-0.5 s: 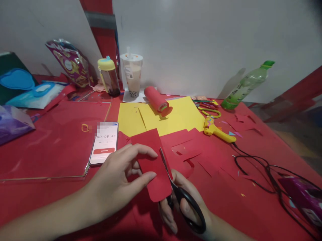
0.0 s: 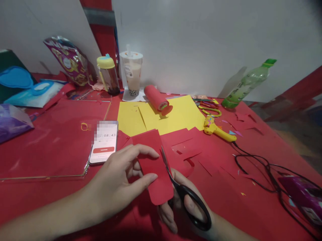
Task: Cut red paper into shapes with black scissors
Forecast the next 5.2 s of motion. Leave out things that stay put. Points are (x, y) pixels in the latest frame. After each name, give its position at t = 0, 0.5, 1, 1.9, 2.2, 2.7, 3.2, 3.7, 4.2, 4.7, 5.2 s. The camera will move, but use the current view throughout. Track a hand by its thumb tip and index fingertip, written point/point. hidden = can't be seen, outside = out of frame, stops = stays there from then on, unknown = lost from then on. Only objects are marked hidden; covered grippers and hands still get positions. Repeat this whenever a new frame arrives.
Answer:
left hand: (153, 171)/(156, 161) (155, 171)/(154, 153) (156, 176)/(153, 153) (151, 172)/(155, 161) (152, 172)/(155, 161) (154, 172)/(156, 160) (155, 177)/(158, 163) (157, 178)/(160, 165) (156, 178)/(160, 165) (155, 176)/(158, 163) (154, 174)/(157, 161)
right hand: (186, 197)/(169, 191) (193, 186)/(175, 193) (197, 194)/(166, 193) (184, 196)/(167, 188) (184, 195)/(166, 188) (187, 196)/(168, 188) (188, 198)/(161, 186) (196, 197)/(166, 193) (193, 195)/(165, 190) (188, 195)/(169, 189) (184, 194)/(171, 191)

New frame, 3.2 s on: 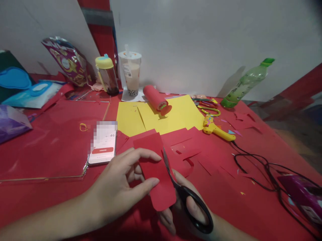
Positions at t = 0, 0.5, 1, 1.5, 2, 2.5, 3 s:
right hand: (187, 198)/(161, 186) (195, 197)/(165, 193) (192, 195)/(164, 190) (187, 195)/(168, 190) (183, 194)/(171, 192) (187, 190)/(169, 194) (191, 193)/(169, 195)

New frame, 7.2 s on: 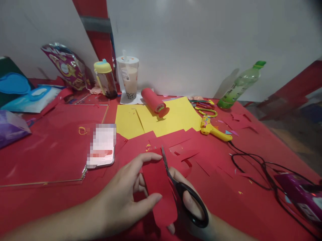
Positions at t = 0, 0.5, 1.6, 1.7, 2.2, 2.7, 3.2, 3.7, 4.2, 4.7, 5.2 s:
small red paper piece: (159, 187) (159, 188) (158, 188) (158, 188) (160, 184) (158, 184) (158, 186) (159, 185) (156, 187) (163, 172) (163, 173)
black scissors: (175, 184) (175, 183) (175, 165) (178, 164) (179, 166) (178, 169) (183, 165) (182, 163) (180, 163) (187, 155) (186, 155)
right hand: (182, 190)/(166, 192) (182, 190)/(166, 190) (178, 173)/(171, 171) (179, 174)/(174, 168) (162, 174)/(179, 168) (162, 177)/(179, 171) (167, 172)/(184, 168) (166, 171)/(182, 167) (164, 170)/(181, 166) (173, 158)/(190, 161) (173, 159)/(189, 161)

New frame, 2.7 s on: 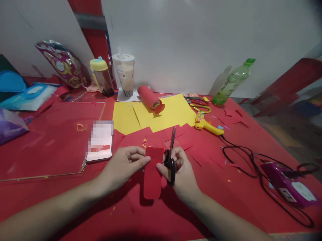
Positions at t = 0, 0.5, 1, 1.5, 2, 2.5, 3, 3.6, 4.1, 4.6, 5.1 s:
small red paper piece: (153, 173) (153, 174) (153, 174) (151, 175) (157, 162) (157, 163) (148, 173) (121, 153) (125, 158) stops
black scissors: (171, 159) (175, 155) (175, 154) (173, 153) (180, 146) (179, 147) (171, 154) (157, 164) stops
left hand: (152, 159)/(145, 160) (153, 160)/(144, 164) (153, 159)/(145, 162) (154, 161)/(146, 164) (156, 172)/(146, 175) (155, 172)/(148, 175) (152, 157)/(148, 167) (131, 139)/(131, 144) (132, 144)/(133, 141) stops
right hand: (156, 166)/(172, 160) (161, 161)/(176, 158) (160, 161)/(175, 158) (159, 160)/(174, 156) (167, 150)/(182, 152) (167, 150)/(182, 152) (157, 160)/(173, 157) (160, 172)/(162, 169) (160, 171)/(160, 172) stops

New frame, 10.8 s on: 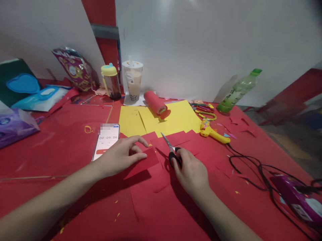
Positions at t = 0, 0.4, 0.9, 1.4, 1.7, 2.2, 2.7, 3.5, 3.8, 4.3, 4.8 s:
small red paper piece: (140, 165) (147, 166) (158, 160) (158, 152) (157, 153) (156, 151) (154, 151) (155, 168) (153, 163) (148, 153) (148, 153)
black scissors: (172, 151) (177, 151) (186, 148) (186, 148) (186, 148) (186, 148) (186, 148) (186, 148) (186, 148) (182, 154) (207, 142)
red paper sheet with cutouts: (183, 143) (183, 143) (183, 143) (183, 143) (183, 143) (183, 143) (183, 143) (183, 143) (183, 143) (183, 143) (189, 148)
left hand: (146, 154)/(146, 149) (146, 160)/(148, 154) (150, 155)/(147, 154) (145, 147)/(141, 147) (141, 150)/(139, 143) (138, 150)/(135, 138) (139, 149)/(140, 147) (146, 164)/(148, 159) (146, 163)/(153, 165) (142, 157)/(144, 161) (139, 155)/(143, 157)
right hand: (176, 158)/(176, 159) (172, 158)/(172, 156) (165, 163)/(168, 167) (169, 155)/(176, 157) (169, 154)/(173, 158) (169, 155)/(173, 159) (168, 155)/(174, 160) (167, 169)/(169, 175) (169, 159)/(167, 163) (191, 162)/(184, 158) (211, 149)/(208, 148)

